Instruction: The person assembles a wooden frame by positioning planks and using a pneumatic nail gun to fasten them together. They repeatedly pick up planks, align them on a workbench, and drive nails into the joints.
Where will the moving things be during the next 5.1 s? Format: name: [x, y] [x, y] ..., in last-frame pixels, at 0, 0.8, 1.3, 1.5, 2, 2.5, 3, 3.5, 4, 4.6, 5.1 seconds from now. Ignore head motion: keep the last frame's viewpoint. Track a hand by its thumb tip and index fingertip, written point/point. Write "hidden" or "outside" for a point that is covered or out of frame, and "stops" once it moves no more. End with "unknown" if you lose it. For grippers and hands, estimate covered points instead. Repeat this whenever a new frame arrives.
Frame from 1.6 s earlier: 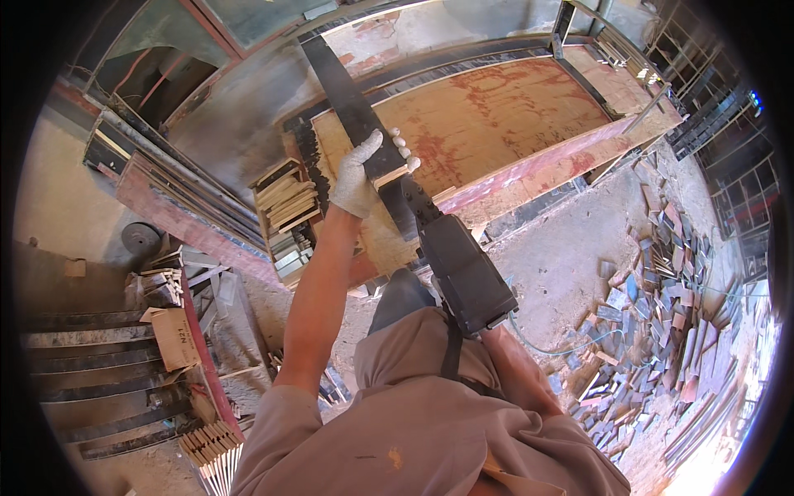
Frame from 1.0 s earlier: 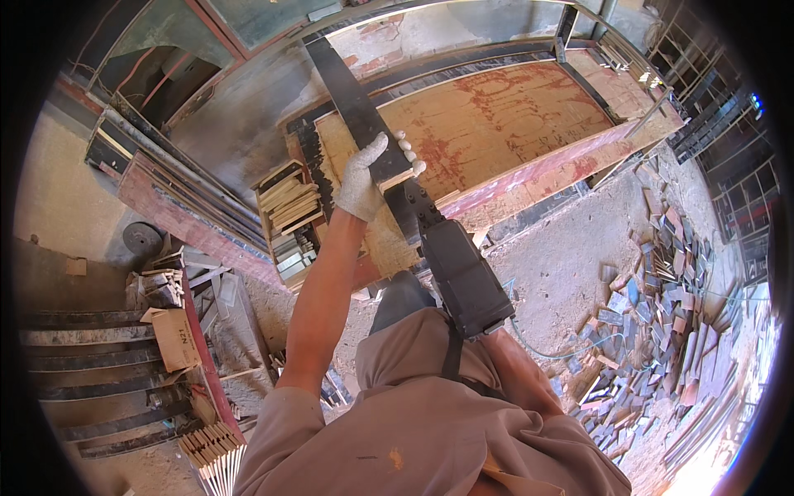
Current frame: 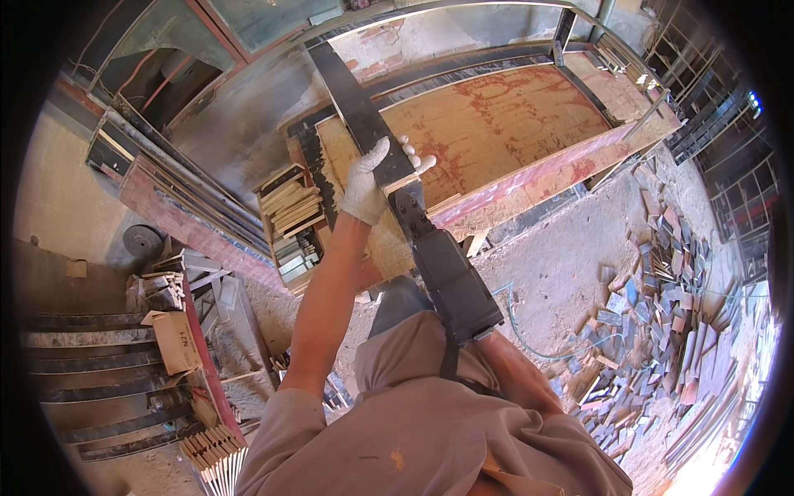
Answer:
black pneumatic nail gun: [452, 280] [549, 215] [448, 47] [399, 33] [351, 20] [347, 9] [343, 9] [344, 5] [474, 37] [635, 330] [679, 267]
left hand: [385, 138]/[401, 141] [362, 121]/[369, 129] [347, 66]/[350, 74] [354, 76]/[354, 83] [355, 73]/[354, 80] [357, 70]/[356, 77] [356, 68]/[355, 76] [357, 73]/[355, 78] [345, 71]/[343, 73] [447, 84]/[422, 89] [650, 93]/[635, 97]
right hand: [422, 295]/[420, 271] [520, 260]/[518, 232] [465, 102]/[458, 95] [420, 71]/[405, 68] [357, 32]/[357, 34] [359, 25]/[360, 26] [363, 21]/[364, 23] [355, 17]/[356, 21] [487, 82]/[487, 86] [615, 351]/[613, 357] [663, 286]/[661, 289]

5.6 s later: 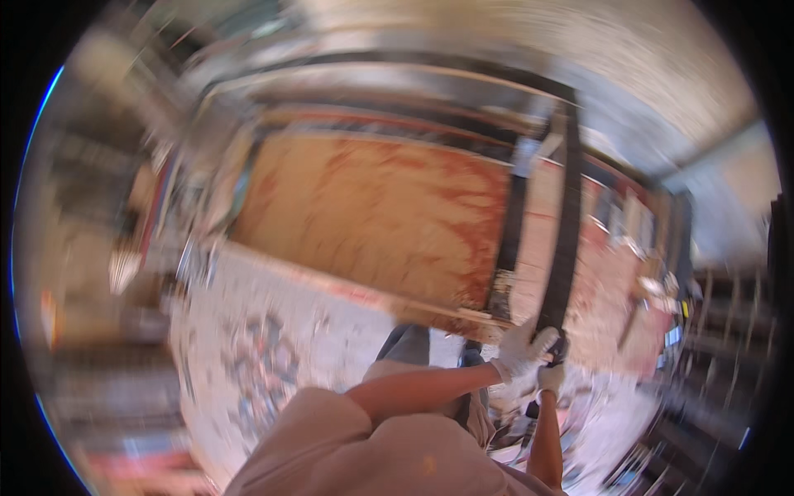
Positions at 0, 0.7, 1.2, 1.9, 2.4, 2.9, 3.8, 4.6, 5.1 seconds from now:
black pneumatic nail gun: [555, 350] [521, 296] stops
weathered gray wooden slat: hidden hidden hidden [413, 306] [259, 274] [249, 212] stops
narrow dark plywood slat: hidden hidden hidden [370, 306] [139, 301] [204, 207] hidden hidden hidden
mottled dark plywood slat: hidden hidden hidden hidden hidden hidden hidden [163, 160] [152, 184]
left hand: [553, 332]/[545, 321] [523, 335]/[514, 312] [378, 367]/[383, 370] [378, 368]/[383, 367] [248, 307]/[249, 297] [250, 391]/[255, 393] [175, 310]/[181, 313] [160, 299]/[166, 306] [161, 294]/[168, 298]
right hand: [544, 362]/[548, 365] [564, 342]/[571, 339] [428, 302]/[443, 296] [417, 339]/[428, 338] [272, 328]/[279, 316] [318, 237]/[320, 239] [172, 198]/[177, 194] [159, 170]/[159, 160] [138, 193]/[142, 193]

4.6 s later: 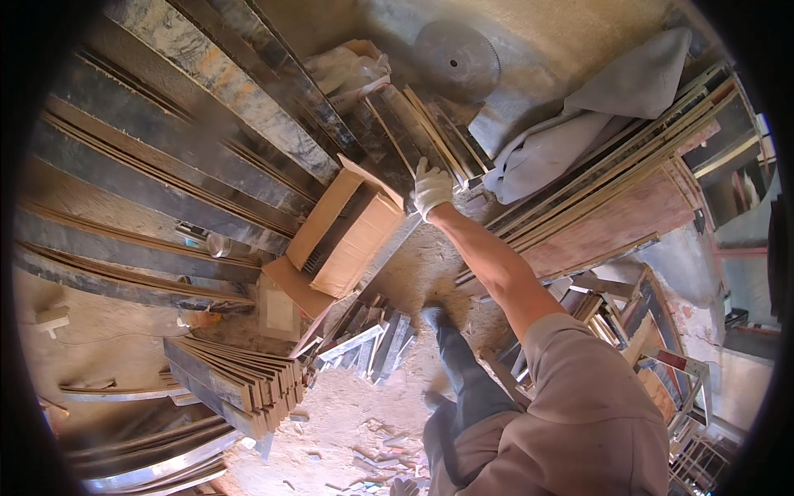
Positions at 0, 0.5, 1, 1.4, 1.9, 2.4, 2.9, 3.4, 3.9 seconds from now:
mottled dark plywood slat: [395, 134] [446, 249] [601, 425] stops
short black plywood plank: hidden hidden hidden hidden hidden hidden [270, 366] [267, 367] [309, 460]
short black plywood plank: hidden hidden hidden hidden hidden hidden hidden [296, 349] [334, 437]
short black plywood plank: hidden hidden hidden hidden hidden hidden hidden [291, 355] [334, 440]
left hand: [403, 465]/[407, 467] [367, 433]/[368, 430] [401, 423]/[393, 414] [413, 455]/[411, 449] [387, 472]/[383, 467] [349, 469]/[351, 466] [337, 470]/[335, 467] [319, 467]/[316, 464] [314, 461]/[328, 451]
right hand: [419, 184]/[427, 158] [493, 344]/[483, 330] outside [625, 478]/[621, 477] [549, 457]/[546, 454] [385, 423]/[388, 420] [311, 387]/[309, 370] [301, 379]/[302, 371] [340, 487]/[346, 474]

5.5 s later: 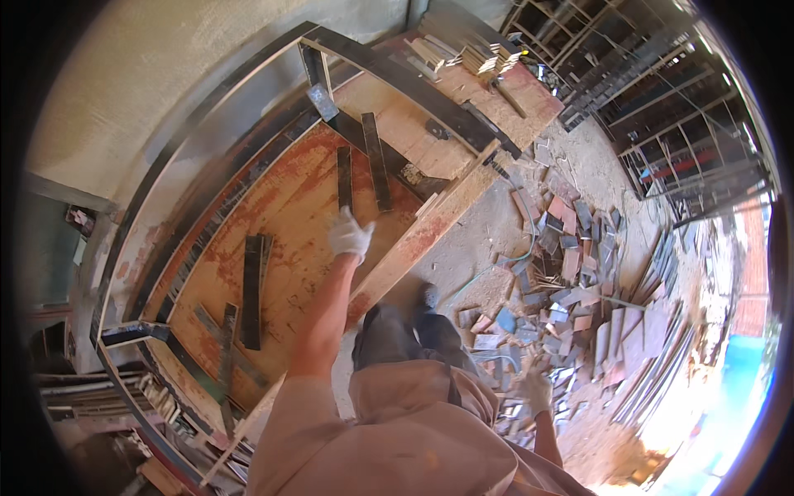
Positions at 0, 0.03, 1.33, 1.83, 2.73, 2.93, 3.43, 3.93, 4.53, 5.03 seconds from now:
black pneumatic nail gun: [469, 126] [469, 126] [460, 118] [481, 99] [488, 35] [487, 35] [473, 37] [462, 38] [470, 46] [474, 50]
narrow dark plywood slat: [376, 161] [376, 161] [373, 174] [400, 140] [406, 121] hidden hidden hidden hidden [401, 126]
left hand: [367, 230]/[335, 214] [378, 224]/[345, 208] [352, 187]/[357, 181] [383, 137]/[391, 134] [429, 133]/[433, 117] [430, 138]/[434, 118] [430, 141]/[437, 118] [430, 139]/[437, 116] [429, 138]/[436, 122] [360, 241]/[332, 233]
right hand: [514, 393]/[516, 391] [530, 374]/[529, 372] [455, 155]/[474, 137] [474, 128]/[475, 129] [524, 82]/[535, 87] [529, 94]/[536, 95] [525, 100]/[524, 93] [521, 101]/[521, 92] [535, 94]/[522, 101] [537, 109]/[532, 104]

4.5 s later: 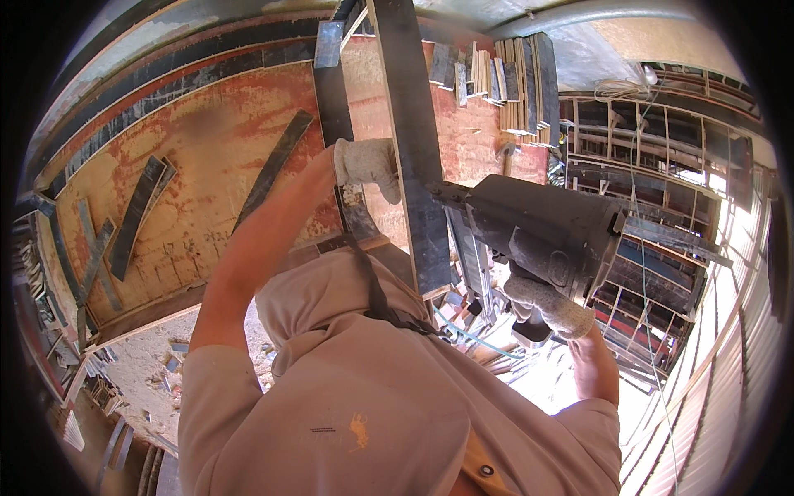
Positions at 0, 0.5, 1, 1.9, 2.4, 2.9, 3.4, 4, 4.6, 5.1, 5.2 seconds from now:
black pneumatic nail gun: [533, 238] [532, 247] [520, 255] [524, 259] [532, 279] [542, 266] [548, 272] [558, 212] [544, 54] [527, 47] [527, 45]
short black plywood plank: [272, 169] [272, 169] [265, 108] [368, 64] [385, 56] [350, 81] [370, 87] [355, 68] [353, 67] stops
left hand: [393, 205]/[416, 189] [263, 215]/[241, 190] [241, 131]/[233, 120] [383, 66]/[386, 64] [404, 55]/[400, 57] [406, 60]/[403, 47] [357, 75]/[365, 74] [360, 44]/[404, 43] stops
right hand: [529, 293]/[513, 277] [515, 299]/[517, 286] [510, 302]/[507, 294] [502, 300]/[505, 296] [531, 327]/[533, 321] [525, 313]/[531, 281] [529, 314]/[526, 286] [538, 259]/[542, 248] [536, 103]/[541, 112] [526, 97]/[538, 96] [526, 96]/[537, 94]

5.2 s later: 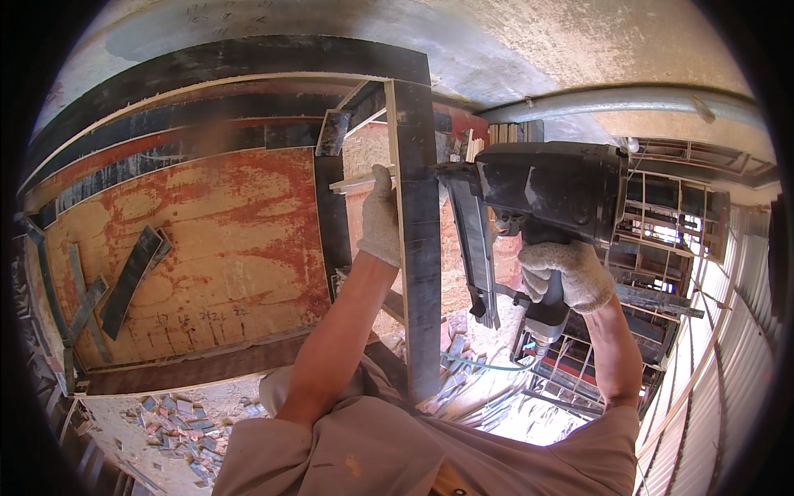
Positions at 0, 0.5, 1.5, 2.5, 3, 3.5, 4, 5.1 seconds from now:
black pneumatic nail gun: [538, 205] [537, 200] [537, 191] [512, 215] [513, 225] [521, 225] [528, 219] [276, 217]
short black plywood plank: [130, 281] [130, 281] [130, 281] [125, 172] [189, 148] [143, 200] [97, 235] [71, 181]
left hand: [380, 165]/[418, 163] [381, 165]/[417, 163] [308, 242]/[301, 232] [149, 181]/[136, 128] [211, 163]/[204, 114] [203, 235]/[200, 225] [134, 218]/[116, 194] [104, 175]/[96, 132]
right hand: [527, 259]/[537, 258] [529, 259]/[529, 259] [533, 238]/[551, 253] [487, 259]/[486, 251] [486, 266]/[489, 280] [500, 264]/[506, 271] [508, 250]/[506, 250] [262, 279]/[263, 300]

